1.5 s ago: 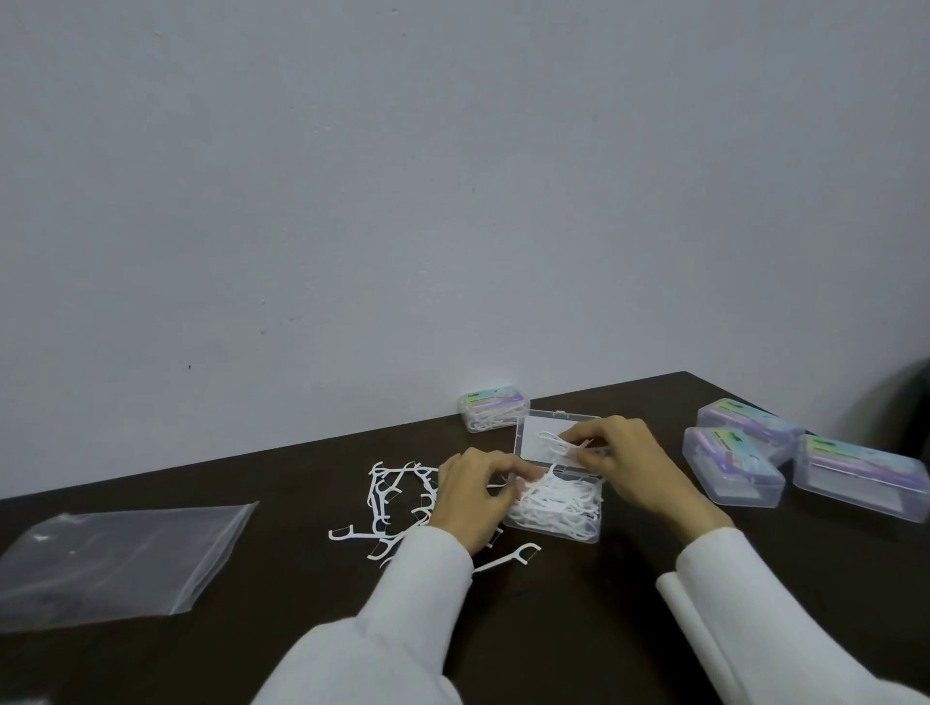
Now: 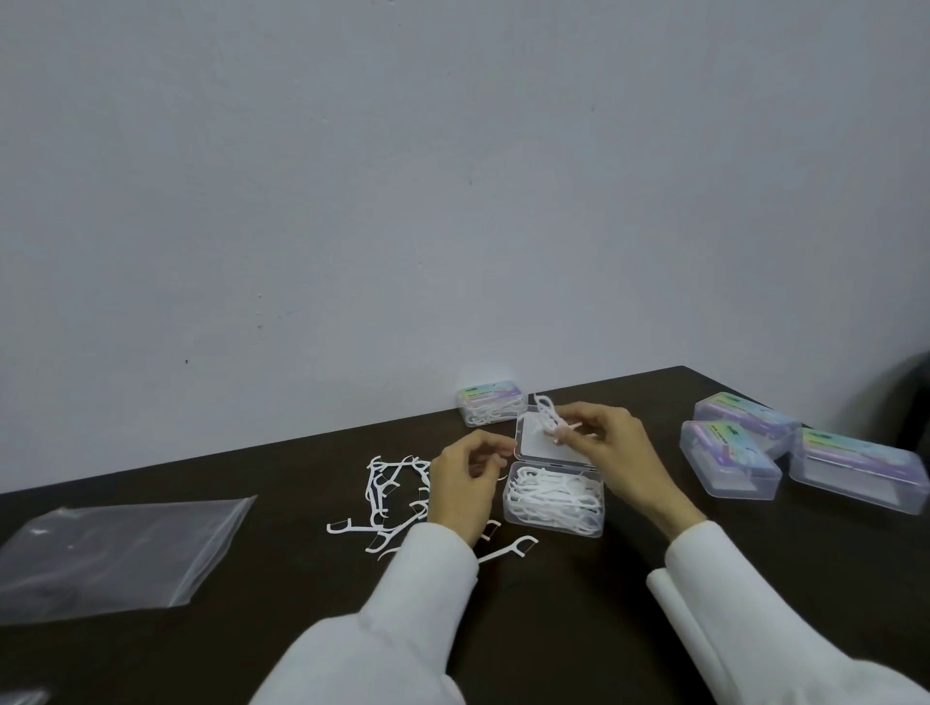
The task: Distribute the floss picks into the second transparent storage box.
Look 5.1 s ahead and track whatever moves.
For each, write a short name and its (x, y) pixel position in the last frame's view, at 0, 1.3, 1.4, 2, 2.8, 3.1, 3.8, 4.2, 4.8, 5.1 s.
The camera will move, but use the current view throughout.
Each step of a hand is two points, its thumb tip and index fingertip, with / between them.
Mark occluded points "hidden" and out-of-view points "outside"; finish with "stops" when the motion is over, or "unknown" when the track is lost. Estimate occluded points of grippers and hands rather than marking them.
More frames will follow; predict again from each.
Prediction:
small bunch of white floss picks: (552, 419) (577, 402) (585, 406) (603, 440) (598, 421) (588, 430) (565, 436) hidden hidden hidden
left hand: (496, 457)/(519, 445) (549, 472)/(561, 442) (550, 472)/(565, 446) (525, 472)/(564, 466) (624, 532)/(626, 504) (610, 524)/(602, 501) (498, 447)/(519, 436) (489, 453)/(503, 434) (502, 432)/(528, 440) (511, 466)/(522, 445)
right hand: (553, 426)/(543, 407) (579, 403)/(572, 408) (588, 407)/(580, 412) (599, 437)/(595, 443) (598, 419)/(592, 424) (590, 429)/(582, 435) (566, 433)/(559, 429) (539, 466)/(538, 463) (589, 407)/(552, 432) (572, 465)/(547, 438)

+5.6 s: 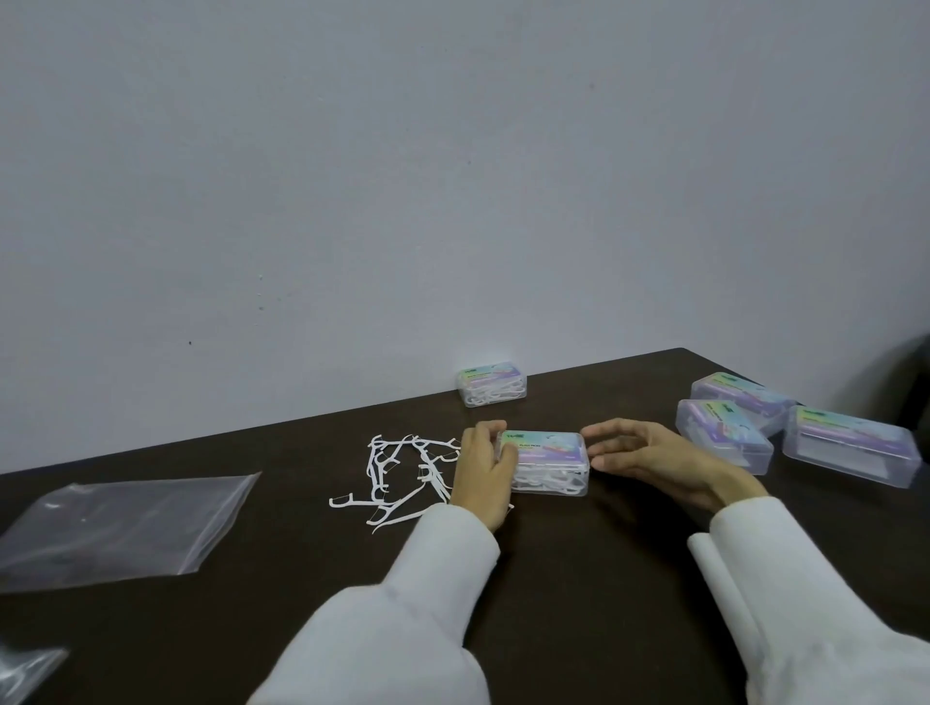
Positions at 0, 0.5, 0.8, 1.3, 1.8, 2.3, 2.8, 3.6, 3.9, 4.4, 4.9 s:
clear plastic box with pastel label: (545, 464) (538, 465) (536, 464) (538, 461) (538, 458) (542, 460) (543, 459) (547, 461) (547, 460) (548, 447) (510, 417)
left hand: (509, 437)/(504, 418) (500, 436)/(483, 430) (503, 435)/(487, 429) (511, 436)/(503, 426) (521, 441)/(509, 428) (540, 457)/(519, 432) (534, 463)/(523, 422) (542, 455)/(529, 421) (539, 463)/(527, 423) (534, 469)/(531, 414) (427, 414)/(437, 389)
right hand: (591, 466)/(577, 437) (579, 475)/(566, 445) (575, 475)/(563, 446) (570, 478)/(561, 438) (563, 466)/(561, 434) (565, 461)/(563, 434) (567, 475)/(562, 436) (575, 458)/(568, 438) (584, 462)/(567, 438) (575, 428)/(573, 410) (516, 424)/(517, 387)

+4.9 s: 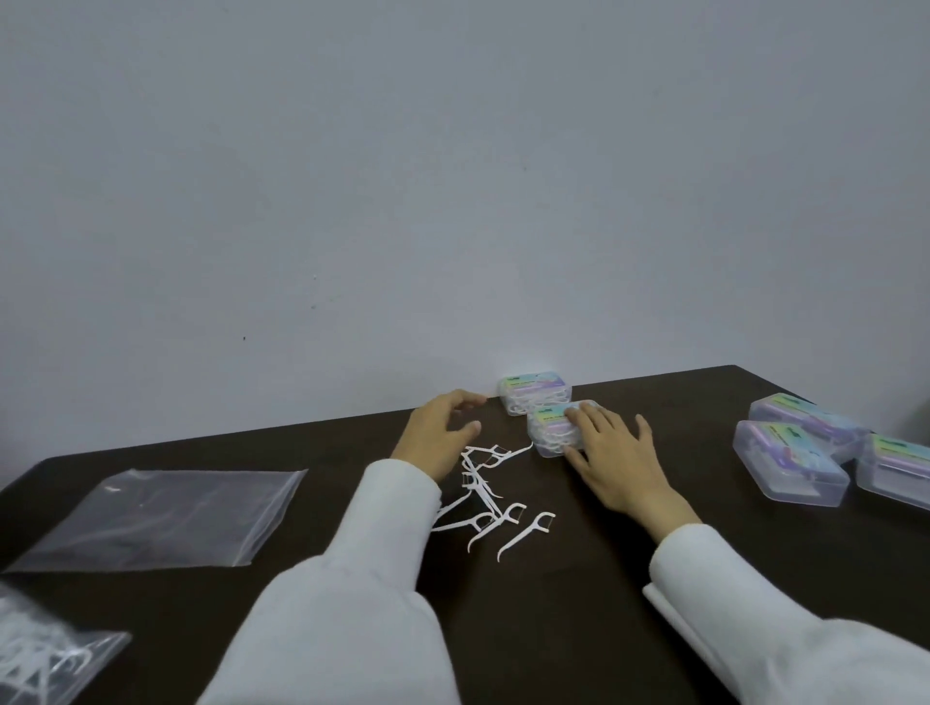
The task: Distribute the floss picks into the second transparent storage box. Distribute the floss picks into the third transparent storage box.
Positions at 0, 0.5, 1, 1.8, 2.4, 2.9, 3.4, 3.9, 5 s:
clear plastic box with pastel label: (559, 429) (539, 416) (551, 416) stops
clear plastic box with pastel label: (790, 462) (790, 462) (790, 462) (790, 462) (783, 454) (722, 465) (726, 457) (738, 458) (647, 477)
pile of white floss picks: (487, 501) (487, 501) (453, 501) (510, 538) stops
left hand: (477, 421)/(487, 396) (445, 431)/(466, 417) (429, 456)/(444, 434) (520, 464)/(549, 453) (677, 471)/(704, 450) (694, 443)/(686, 403) (701, 448)/(691, 430) (692, 495)/(695, 435) (555, 464)/(543, 428)
right hand: (565, 437)/(566, 398) (550, 424)/(545, 379) (475, 458)/(458, 437) (618, 469)/(592, 459) (756, 470)/(790, 432) (716, 461)/(731, 425) (739, 440)/(736, 413) (727, 443)/(738, 412) (637, 468)/(651, 429)

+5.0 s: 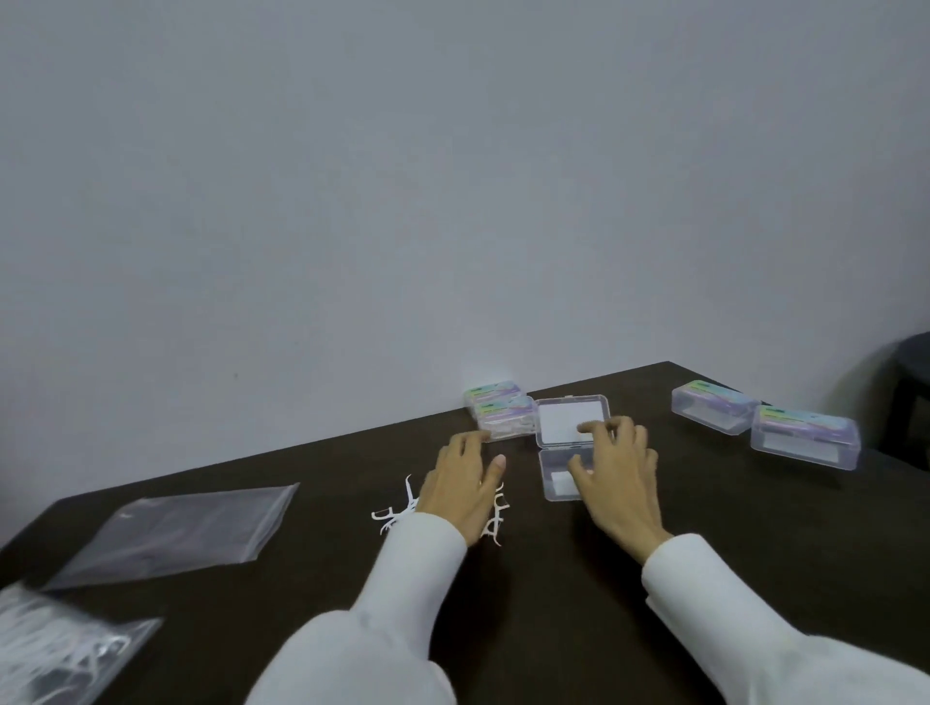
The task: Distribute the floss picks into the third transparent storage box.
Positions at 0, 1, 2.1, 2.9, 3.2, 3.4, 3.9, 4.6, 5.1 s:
pile of white floss picks: (443, 512) (434, 498) (427, 494) (432, 490) (430, 482) (440, 486) stops
small bunch of white floss picks: hidden hidden hidden hidden (476, 475) (488, 463) (595, 437) (590, 469) hidden
left hand: (500, 450)/(491, 424) (415, 505)/(423, 446) (430, 508)/(451, 461) (435, 504)/(441, 478) (442, 494)/(444, 472) (440, 490)/(443, 472) (464, 466)/(465, 453) (559, 429)/(550, 418) (603, 446)/(591, 433)
right hand: (569, 449)/(580, 417) (456, 532)/(473, 475) (452, 495)/(453, 475) (474, 488)/(465, 483) (482, 475)/(477, 476) (500, 462)/(494, 460) (609, 440)/(600, 429) (592, 447)/(586, 431) (617, 472)/(617, 455)

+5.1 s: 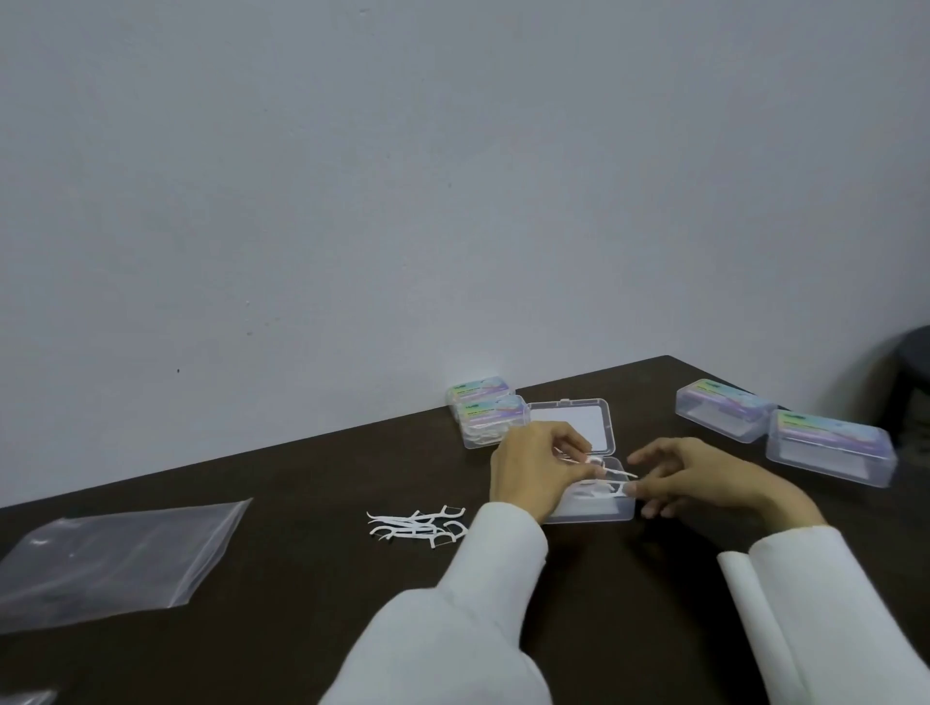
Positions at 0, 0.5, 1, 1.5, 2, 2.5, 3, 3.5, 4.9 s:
pile of white floss picks: (417, 526) (417, 526) (417, 526) (420, 542) (434, 541) (429, 544) (419, 530) (432, 483) hidden
left hand: (606, 460)/(591, 444) (537, 437)/(545, 434) (460, 474)/(471, 462) (402, 544)/(415, 501) (428, 533)/(431, 512) (418, 529)/(412, 523) (408, 516)/(400, 516) (430, 479)/(427, 488) (486, 469)/(501, 460)
right hand: (621, 490)/(620, 470) (606, 463)/(607, 457) (604, 472)/(598, 467) (577, 470)/(577, 469) (457, 547)/(500, 503) (478, 521)/(487, 515) (472, 513)/(482, 499) (555, 447)/(555, 443) (514, 473)/(503, 473)

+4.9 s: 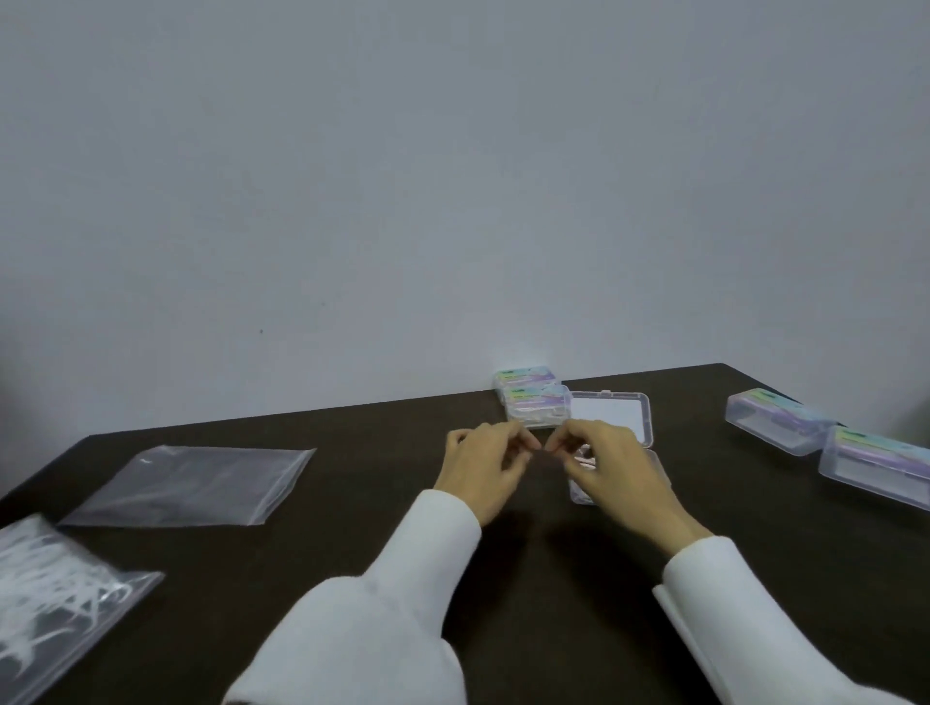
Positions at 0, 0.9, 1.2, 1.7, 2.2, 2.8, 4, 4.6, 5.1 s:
zip bag full of floss picks: (55, 599) (55, 599) (50, 591) (101, 470) (265, 422) (441, 454) (414, 454) stops
left hand: (527, 445)/(542, 439) (60, 642)/(28, 640) (70, 653)/(21, 654) outside (218, 318)/(179, 364) (435, 432)/(434, 440) (475, 455)/(463, 464) (466, 460)/(464, 477) (463, 468)/(459, 481)
right hand: (554, 452)/(543, 450) (78, 611)/(113, 629) (82, 576)/(77, 586) (74, 523)/(86, 543) (262, 414)/(243, 440) (452, 424)/(424, 441) (464, 441)/(457, 468) (459, 446)/(463, 476) (457, 455)/(461, 483)

